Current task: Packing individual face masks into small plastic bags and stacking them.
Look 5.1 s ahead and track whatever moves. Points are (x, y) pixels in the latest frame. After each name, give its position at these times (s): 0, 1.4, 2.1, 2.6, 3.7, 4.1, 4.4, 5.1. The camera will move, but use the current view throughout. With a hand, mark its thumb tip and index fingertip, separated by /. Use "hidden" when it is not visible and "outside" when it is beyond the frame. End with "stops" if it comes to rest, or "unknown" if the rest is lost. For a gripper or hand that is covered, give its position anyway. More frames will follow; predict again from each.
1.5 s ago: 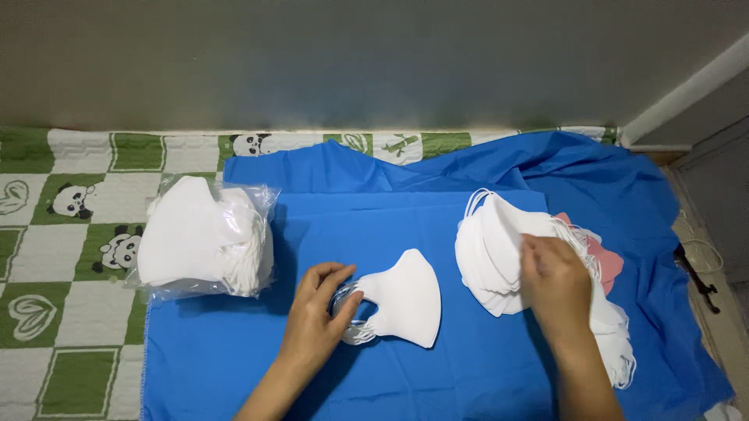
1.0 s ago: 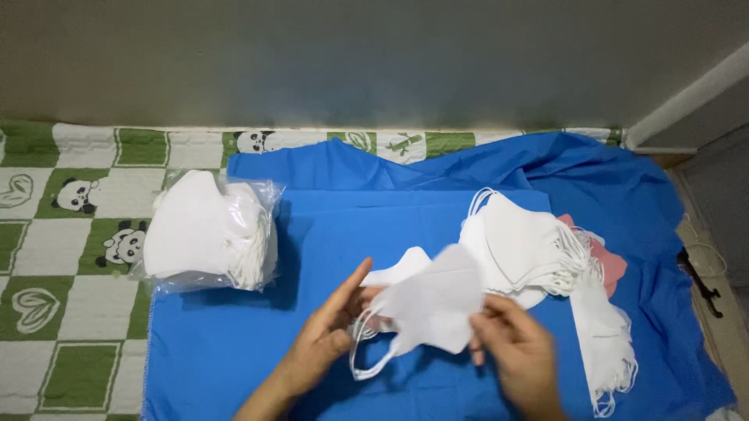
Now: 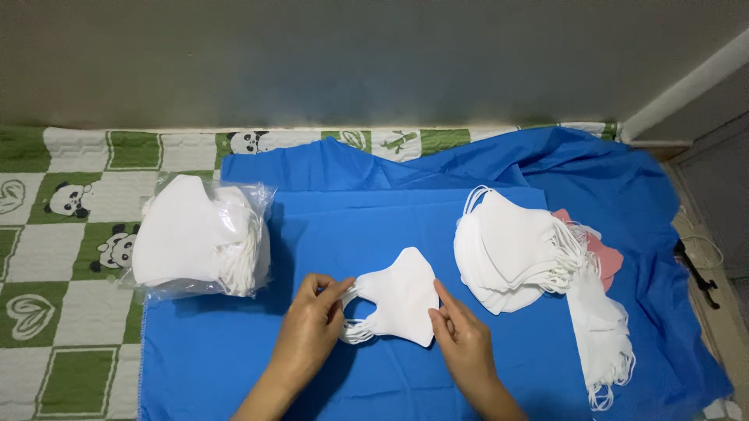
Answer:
white face mask: (515, 236) (514, 232) (461, 305) (403, 299) stops
white face mask: hidden hidden (516, 237) (516, 237) (516, 237) (512, 227) (517, 229) (441, 300)
left hand: (342, 310)/(352, 284) (370, 307)/(352, 269) (359, 327)/(368, 265) (353, 304)/(356, 278) (353, 309)/(349, 278) (365, 302)/(350, 274) (364, 315)/(353, 272) (373, 357)/(364, 264)
right hand: (431, 317)/(438, 283) (490, 259)/(505, 239) (513, 337)/(517, 314) (433, 327)/(443, 285) (454, 314)/(459, 280) (483, 257)/(506, 227) (502, 252)/(512, 231) (478, 321)/(469, 310)

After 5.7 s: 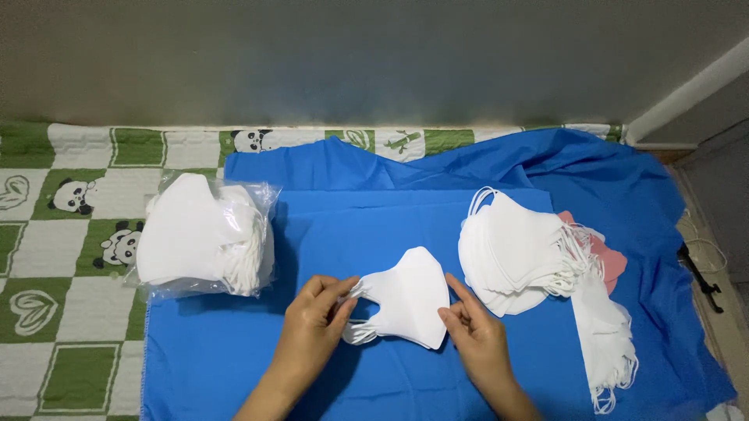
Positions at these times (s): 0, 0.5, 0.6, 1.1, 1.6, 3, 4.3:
white face mask: (518, 237) (518, 237) (518, 237) (518, 237) (519, 230) (409, 297) (406, 289)
left hand: (353, 305)/(357, 280) (350, 312)/(359, 278) (350, 314)/(360, 280) (366, 313)/(357, 274) (367, 314)/(357, 277) (354, 304)/(358, 279) (365, 313)/(357, 274)
right hand: (443, 315)/(452, 277) (437, 317)/(446, 279) (437, 317)/(446, 280) (496, 270)/(520, 243) (497, 257)/(513, 236) (437, 316)/(447, 277) (487, 252)/(509, 230)

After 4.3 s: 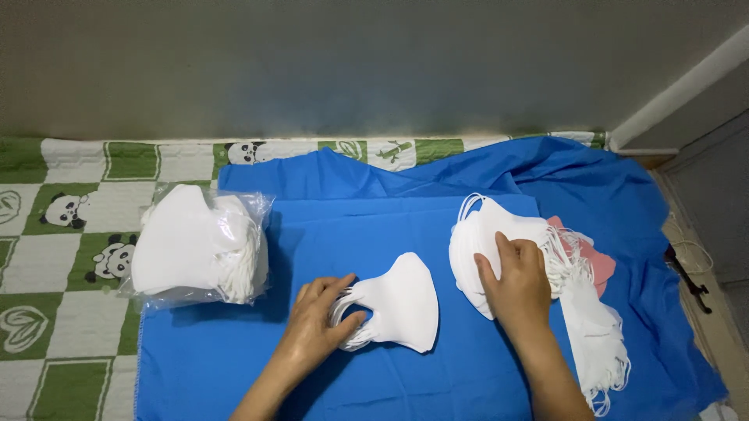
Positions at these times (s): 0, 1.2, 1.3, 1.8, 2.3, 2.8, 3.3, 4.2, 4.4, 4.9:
white face mask: (509, 235) (448, 319) (420, 319) (405, 302) (401, 305) (403, 296) hidden hidden hidden hidden
stack of white face masks: (403, 304) (403, 304) (403, 304) (403, 304) (403, 304) (397, 311) (403, 319) (402, 330) stops
left hand: (362, 319)/(353, 280) (340, 349)/(356, 263) (354, 365)/(367, 275) (367, 317)/(349, 277) (364, 316)/(351, 280) (404, 297)/(378, 262) (398, 324)/(394, 300) (392, 338)/(387, 290) (391, 334)/(391, 291) (391, 333)/(392, 297)
right hand: (480, 257)/(501, 236) (495, 331)/(496, 314) (460, 332)/(460, 314) (431, 317)/(440, 287) (428, 314)/(447, 274) (420, 307)/(441, 268) (417, 339)/(435, 281) (404, 357)/(440, 296) (400, 354)/(432, 294) (394, 352)/(419, 299)

